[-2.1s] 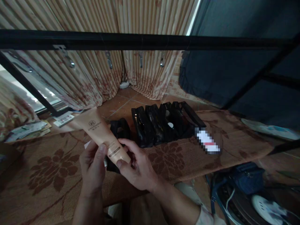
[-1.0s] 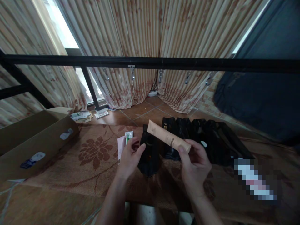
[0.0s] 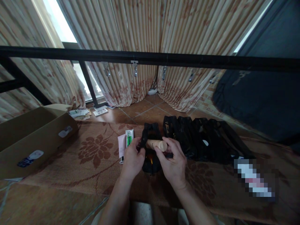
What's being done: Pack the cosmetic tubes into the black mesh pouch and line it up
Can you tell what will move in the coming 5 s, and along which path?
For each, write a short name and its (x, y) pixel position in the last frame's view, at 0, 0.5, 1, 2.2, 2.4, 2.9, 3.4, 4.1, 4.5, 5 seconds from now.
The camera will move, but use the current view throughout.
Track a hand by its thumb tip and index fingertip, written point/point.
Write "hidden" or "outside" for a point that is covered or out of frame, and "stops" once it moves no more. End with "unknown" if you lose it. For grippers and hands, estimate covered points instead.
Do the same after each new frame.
beige cosmetic tube: (154, 144) (157, 139) (154, 142) stops
pink tube with silver cap: (122, 148) (122, 148) (122, 148) (122, 148) (122, 148) (122, 143) (123, 139) (131, 144) (145, 141) (170, 133)
left hand: (143, 149)/(145, 139) (143, 149)/(145, 138) (143, 149)/(145, 139) (146, 153)/(149, 152) (143, 149)/(147, 150) (125, 150)/(120, 148) (124, 142)/(128, 139) (126, 132)/(132, 131) (137, 134)/(142, 128) (152, 146)/(152, 133)
right hand: (159, 148)/(161, 141) (162, 149)/(160, 141) (151, 155)/(150, 157) (165, 149)/(166, 141) (166, 148)/(166, 142) (164, 149)/(161, 148) (164, 149)/(161, 148) (154, 160)/(153, 155) (143, 172)/(151, 148) (165, 153)/(165, 138)

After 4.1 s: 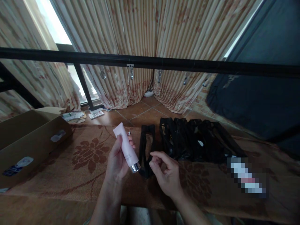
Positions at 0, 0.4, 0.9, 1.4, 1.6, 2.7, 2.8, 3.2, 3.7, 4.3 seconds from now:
pink tube with silver cap: (127, 147) (139, 144) (161, 136) (162, 136) (161, 135) (180, 140) (180, 140) (186, 141) (171, 144) (152, 146)
left hand: (122, 135)/(128, 134) (133, 137)/(138, 131) (148, 148)/(148, 136) (140, 141)/(138, 136) (142, 140)/(140, 135) (146, 144)/(141, 138) (145, 144)/(140, 138) (145, 144)/(141, 139) (146, 144)/(141, 137) (137, 139)/(135, 134)
right hand: (150, 163)/(150, 157) (140, 175)/(147, 150) (161, 155)/(161, 140) (169, 157)/(159, 138) (170, 165)/(157, 138) (166, 156)/(160, 144) (166, 157)/(160, 144) (165, 163)/(162, 145) (162, 160)/(160, 144) (159, 159)/(159, 144)

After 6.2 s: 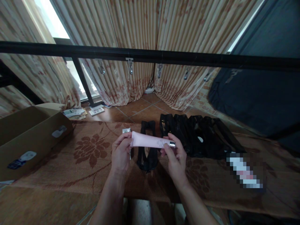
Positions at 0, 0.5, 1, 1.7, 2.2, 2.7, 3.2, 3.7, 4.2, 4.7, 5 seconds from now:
pink tube with silver cap: (151, 142) (151, 142) (149, 146) (149, 146) (149, 146) (151, 140) (151, 139) (150, 139) (149, 140) (146, 143) (142, 143)
left hand: (133, 139)/(133, 135) (134, 139)/(133, 134) (136, 136)/(137, 134) (137, 137)/(138, 134) (137, 137)/(137, 133) (139, 139)/(135, 128) (133, 136)/(135, 126) (132, 138)/(134, 126) (138, 140)/(139, 128) (145, 143)/(144, 139) (141, 141)/(140, 139)
right hand: (166, 144)/(169, 135) (165, 144)/(167, 136) (162, 146)/(163, 138) (162, 145)/(163, 137) (162, 145)/(163, 138) (167, 142)/(165, 138) (166, 142)/(164, 139) (166, 143)/(164, 139) (164, 145)/(162, 140) (160, 148)/(159, 142) (153, 154)/(155, 143)

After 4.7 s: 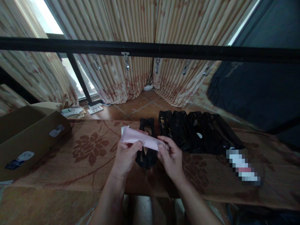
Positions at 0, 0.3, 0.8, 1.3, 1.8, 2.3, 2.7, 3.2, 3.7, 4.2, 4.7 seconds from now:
pink tube with silver cap: (144, 140) (140, 141) (142, 140) (141, 143) (143, 139) (143, 138) (147, 137) (161, 132) (161, 134) (154, 138) (144, 146)
left hand: (143, 141)/(142, 136) (138, 138)/(138, 137) (146, 145)/(142, 134) (146, 146)/(142, 136) (139, 137)/(140, 133) (138, 136)/(138, 136) (135, 132)/(137, 135) (126, 132)/(125, 132) (142, 140)/(137, 134) (140, 141)/(140, 135) (139, 141)/(140, 135)
right hand: (159, 145)/(157, 139) (151, 151)/(154, 141) (151, 151)/(154, 141) (150, 152)/(154, 141) (151, 149)/(155, 139) (151, 150)/(156, 139) (156, 146)/(159, 138) (168, 139)/(173, 134) (166, 140)/(170, 136) (159, 144)/(163, 137) (150, 153)/(149, 148)

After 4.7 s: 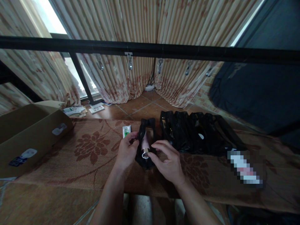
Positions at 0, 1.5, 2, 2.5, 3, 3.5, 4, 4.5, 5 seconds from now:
black mesh pouch: (146, 144) (148, 143) (149, 143) (149, 144) (149, 143) (149, 144) (153, 141) (160, 140) (157, 145)
left hand: (140, 141)/(142, 135) (146, 140)/(146, 138) (143, 137)/(144, 137) stops
right hand: (151, 153)/(151, 148) (158, 145)/(155, 145) (158, 145)/(155, 144) (158, 145)/(155, 144) (158, 145)/(155, 145) (158, 145)/(155, 144) (158, 145)/(154, 143) (161, 144)/(156, 142) (157, 145)/(154, 143)

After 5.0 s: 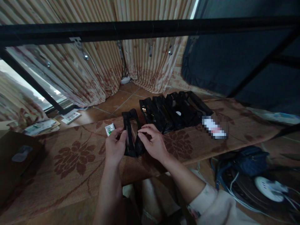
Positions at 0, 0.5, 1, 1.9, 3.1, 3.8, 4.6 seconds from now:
left hand: (127, 131)/(126, 129) (128, 130)/(126, 128) (127, 129)/(124, 127) (128, 122)/(124, 119) (125, 123)/(124, 121) (124, 122)/(125, 123) (122, 122)/(126, 124)
right hand: (140, 134)/(137, 134) (141, 150)/(141, 138) (146, 144)/(146, 138) (141, 114)/(142, 112) (135, 139)/(136, 144) (133, 136)/(134, 138) (132, 137)/(133, 139)

